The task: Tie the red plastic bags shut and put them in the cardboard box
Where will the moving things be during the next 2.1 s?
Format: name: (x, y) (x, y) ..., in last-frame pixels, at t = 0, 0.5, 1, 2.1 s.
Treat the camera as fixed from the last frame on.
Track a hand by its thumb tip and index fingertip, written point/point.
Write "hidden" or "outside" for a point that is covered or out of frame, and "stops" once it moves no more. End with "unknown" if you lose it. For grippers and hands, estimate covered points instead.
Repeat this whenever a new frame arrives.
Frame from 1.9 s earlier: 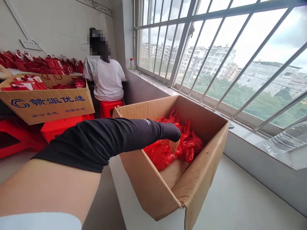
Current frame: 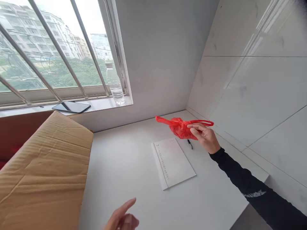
red plastic bag: (182, 128) (165, 217) outside (160, 226)
right hand: (191, 129)/(188, 127) (173, 200)/(172, 197) (170, 208)/(170, 205) (190, 186)/(191, 189)

